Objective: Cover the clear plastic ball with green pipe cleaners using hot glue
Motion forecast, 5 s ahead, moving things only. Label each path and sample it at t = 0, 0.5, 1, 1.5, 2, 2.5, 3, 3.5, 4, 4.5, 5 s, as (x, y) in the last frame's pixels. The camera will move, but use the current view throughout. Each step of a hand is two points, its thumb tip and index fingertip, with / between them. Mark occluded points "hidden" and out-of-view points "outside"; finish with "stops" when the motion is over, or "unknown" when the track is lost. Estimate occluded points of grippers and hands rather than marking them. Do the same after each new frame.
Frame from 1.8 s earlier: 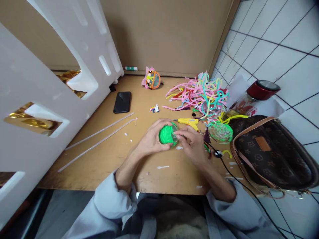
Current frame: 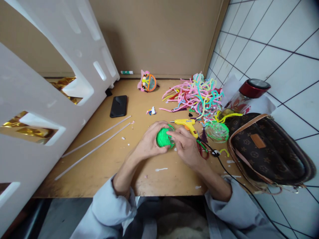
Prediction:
left hand: (169, 146)/(171, 129) (170, 146)/(171, 130) (171, 141)/(171, 131) (170, 138)/(170, 131) stops
right hand: (176, 137)/(164, 134) (176, 137)/(164, 135) (175, 137)/(164, 136) (173, 138)/(164, 136) (172, 138)/(165, 137) (171, 139)/(166, 134) (176, 135)/(174, 137) (175, 137)/(168, 136) (176, 134)/(172, 128) (172, 134)/(170, 129) (167, 138)/(163, 134)

